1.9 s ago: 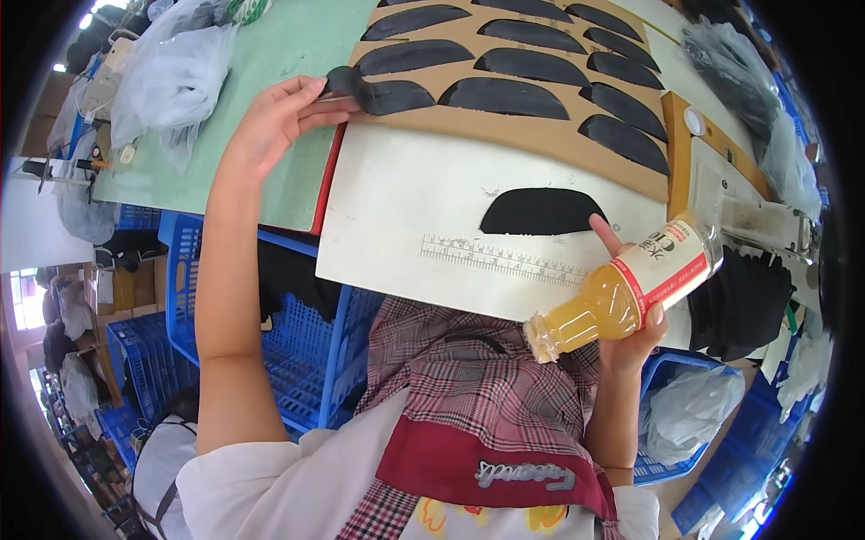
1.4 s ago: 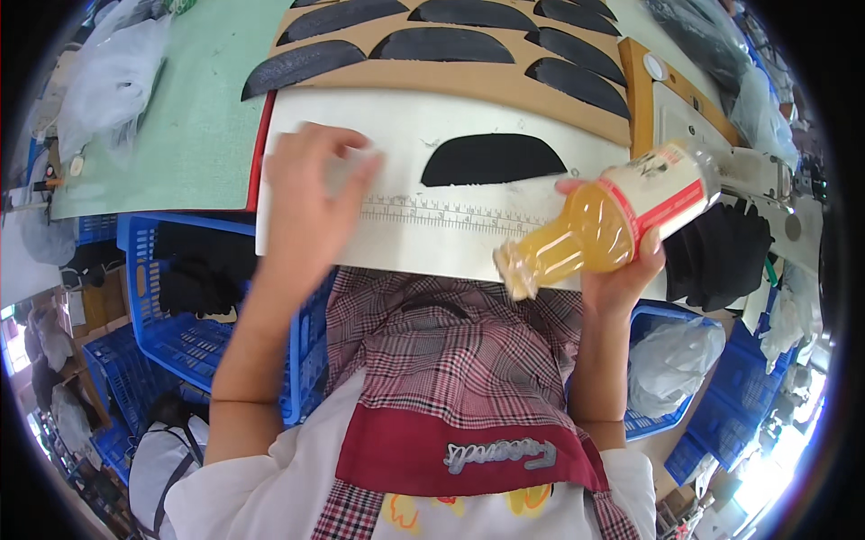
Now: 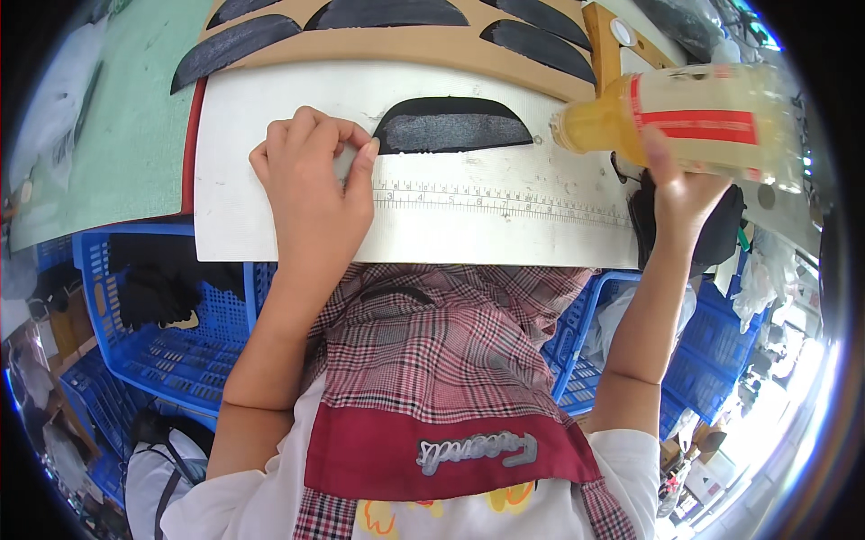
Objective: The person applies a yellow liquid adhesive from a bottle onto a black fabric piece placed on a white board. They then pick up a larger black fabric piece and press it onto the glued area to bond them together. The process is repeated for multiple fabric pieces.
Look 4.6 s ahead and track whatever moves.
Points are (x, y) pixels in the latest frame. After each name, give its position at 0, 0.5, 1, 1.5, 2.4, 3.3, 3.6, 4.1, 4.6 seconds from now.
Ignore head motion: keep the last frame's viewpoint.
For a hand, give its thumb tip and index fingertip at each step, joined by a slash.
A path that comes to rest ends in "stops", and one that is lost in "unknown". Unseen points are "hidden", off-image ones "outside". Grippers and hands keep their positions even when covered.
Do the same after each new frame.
plastic bottle of yellow glue: (676, 121) (578, 73) (685, 166) (622, 214) (582, 221) (581, 196) (574, 206) (589, 195) (622, 118)
black half-moon fabric piece: (451, 127) (451, 127) (451, 127) (451, 127) (466, 112) hidden outside hidden hidden
left hand: (368, 153)/(359, 149) (375, 154)/(366, 148) (363, 144)/(354, 140) (353, 140)/(341, 112) (413, 83)/(411, 91) unknown
right hand: (625, 126)/(659, 92) (484, 123)/(523, 59) (715, 187)/(691, 128) (662, 240)/(606, 163) (627, 244)/(553, 161) (605, 230)/(564, 136) (586, 234)/(542, 161) (621, 217)/(560, 150) (598, 133)/(608, 91)

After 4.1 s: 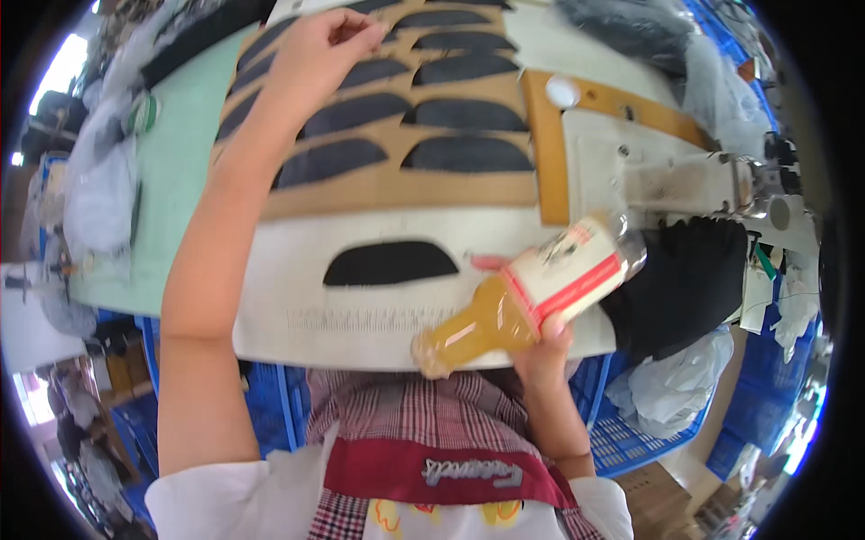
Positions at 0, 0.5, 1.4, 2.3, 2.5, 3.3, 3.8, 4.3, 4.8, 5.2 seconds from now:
plastic bottle of yellow glue: (534, 294) (548, 213) (532, 217) (590, 205) (636, 229) (537, 306) (518, 319) (521, 292) stops
black half-moon fabric piece: (391, 263) (391, 263) (391, 263) (391, 263) (391, 263) (391, 263) (408, 246) (363, 82) outside (495, 20)
left hand: (375, 37)/(367, 39) (350, 280)/(340, 275) (361, 273)/(355, 273) (358, 277)/(350, 277) (347, 273)/(343, 264) (355, 290)/(343, 269) (363, 215)/(373, 221) (288, 60)/(340, 66) outside outside/(448, 9)
right hand: (552, 319)/(516, 248) (515, 244)/(540, 181) (467, 267)/(501, 196) (530, 240)/(569, 185) (657, 242)/(639, 182) (556, 338)/(530, 250) (536, 347)/(499, 266) (534, 320)/(512, 224) (509, 330)/(497, 252) (520, 333)/(495, 254)

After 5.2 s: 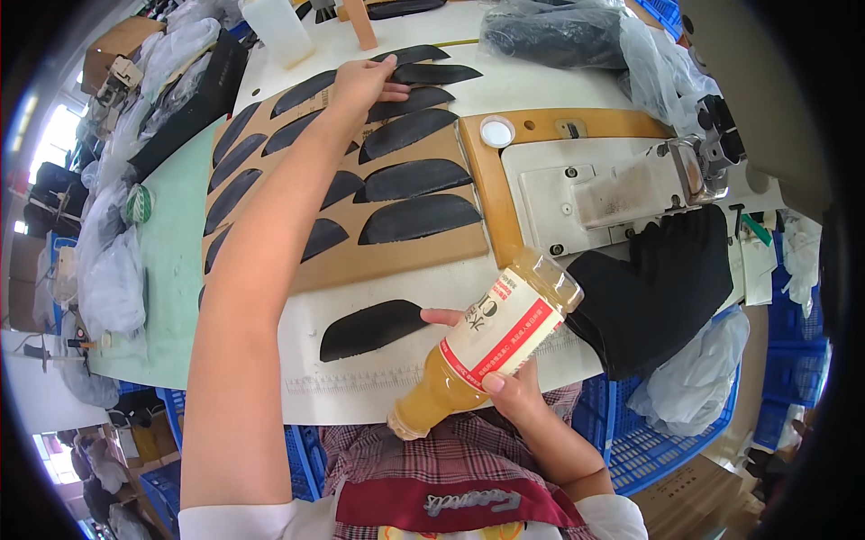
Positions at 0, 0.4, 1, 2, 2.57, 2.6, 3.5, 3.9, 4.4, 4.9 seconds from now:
plastic bottle of yellow glue: (487, 343) (497, 336) (384, 311) (498, 264) (501, 247) (517, 243) (437, 250) (574, 295) (501, 357) (509, 365)
black half-moon fabric piece: (374, 329) (374, 329) (374, 329) (374, 329) (374, 329) (374, 329) (374, 329) (374, 329) (374, 329) (390, 318)
left hand: (396, 58)/(394, 73) (308, 251)/(302, 248) (351, 344)/(344, 346) (349, 346)/(342, 348) (353, 346)/(345, 346) (352, 346)/(344, 346) (350, 342)/(343, 346) (340, 346)/(327, 331) (349, 357)/(335, 340) (343, 350)/(334, 343)
right hand: (482, 376)/(461, 305) (508, 358)/(475, 293) (347, 361)/(356, 302) (444, 303)/(476, 237) (453, 296)/(477, 232) (470, 288)/(496, 227) (399, 308)/(417, 255) (596, 319)/(576, 225) (513, 394)/(506, 297) (523, 403)/(515, 304)

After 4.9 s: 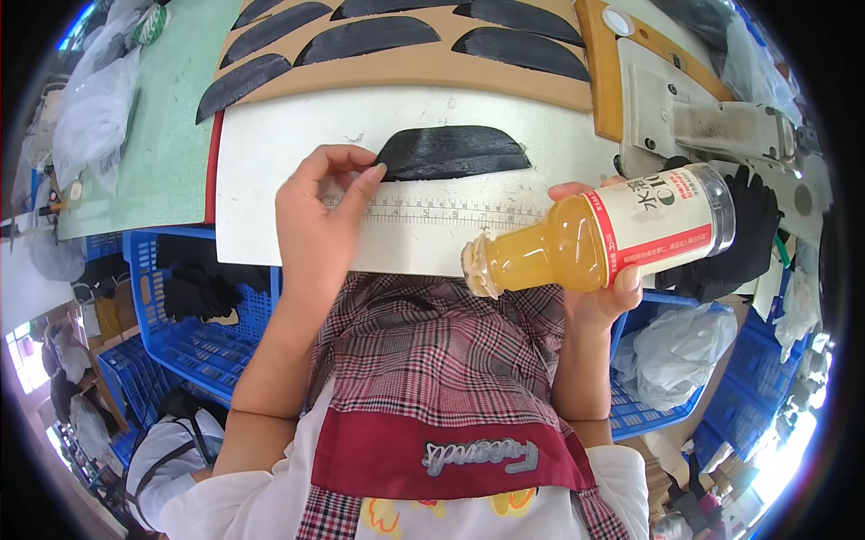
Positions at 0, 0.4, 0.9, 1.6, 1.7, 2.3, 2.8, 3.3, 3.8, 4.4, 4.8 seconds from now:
plastic bottle of yellow glue: (604, 234) (586, 240) (580, 214) (583, 218) (583, 219) (585, 221) (595, 210) (567, 79) (517, 95) (612, 78) (600, 93)
black half-moon fabric piece: (453, 150) (493, 99) outside outside outside outside stops
left hand: (382, 176)/(370, 167) (438, 76)/(464, 91) outside outside outside outside (349, 96)/(338, 92) (390, 175)/(380, 169) stops
right hand: (634, 274)/(609, 176) (614, 268)/(558, 180) (592, 239)/(568, 145) (605, 263)/(554, 153) (600, 264)/(554, 154) (591, 264)/(554, 160) (628, 235)/(564, 157) (497, 109)/(526, 71) (415, 180)/(440, 96) (535, 114)/(580, 56) (514, 144)/(558, 76)

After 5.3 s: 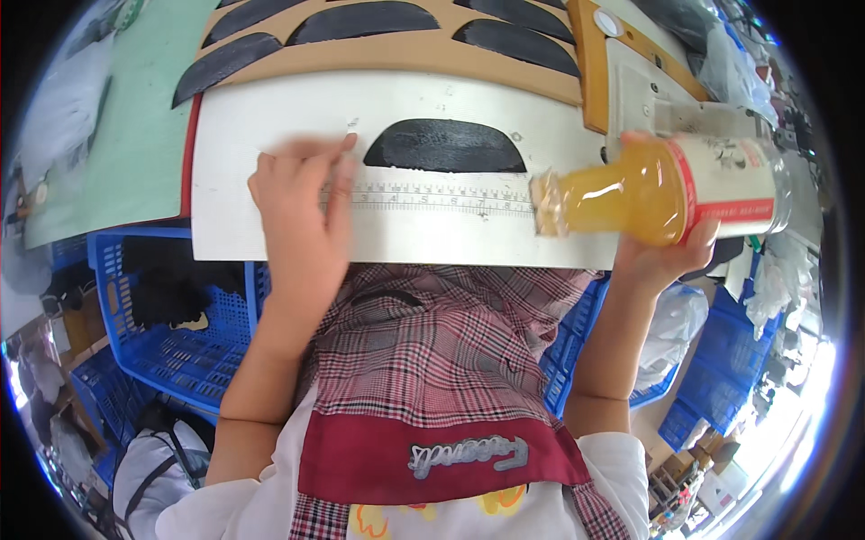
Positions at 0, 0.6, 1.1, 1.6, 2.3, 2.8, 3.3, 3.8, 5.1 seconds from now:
plastic bottle of yellow glue: (669, 189) (601, 201) (599, 214) (566, 203) (578, 215) (584, 195) (561, 90) (562, 101) (679, 160)
black half-moon fabric piece: (445, 146) (445, 146) (466, 139) outside (519, 7) (510, 18) stops
left hand: (362, 170)/(351, 145) (365, 177)/(361, 162) (402, 123)/(398, 132) outside outside (340, 149)/(329, 140) (381, 166)/(370, 158) (383, 165)/(373, 160) (377, 161)/(364, 160)
right hand: (708, 219)/(669, 129) (636, 225)/(597, 151) (633, 238)/(582, 164) (586, 208)/(558, 138) (598, 243)/(550, 150) (612, 211)/(558, 150) (459, 154)/(505, 81) (461, 165)/(499, 89) (617, 171)/(657, 125)

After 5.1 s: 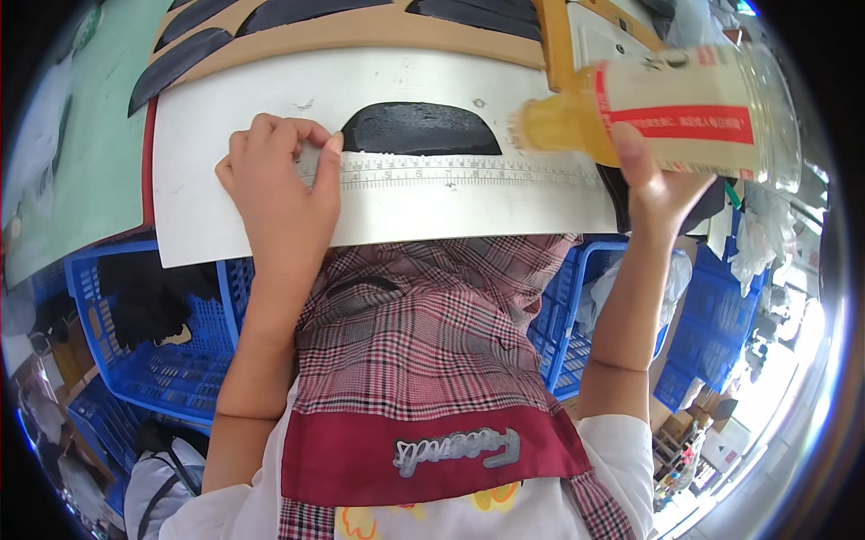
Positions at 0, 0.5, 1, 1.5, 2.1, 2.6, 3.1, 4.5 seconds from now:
plastic bottle of yellow glue: (655, 115) (643, 104) (622, 159) (583, 165) (548, 196) (528, 182) (541, 174) (489, 40)
black half-moon fabric piece: (420, 130) (420, 130) (420, 130) (420, 130) (426, 105) outside outside (326, 19)
left hand: (334, 146)/(320, 146) (333, 148)/(320, 148) (344, 168)/(326, 133) (338, 163)/(330, 150) (376, 78)/(377, 87) outside outside (358, 130)/(337, 114)
right hand: (589, 129)/(628, 80) (585, 132)/(630, 78) (703, 172)/(623, 98) (646, 181)/(564, 110) (595, 209)/(521, 140) (564, 185)/(520, 111) (581, 192)/(526, 106) (402, 114)/(458, 31)

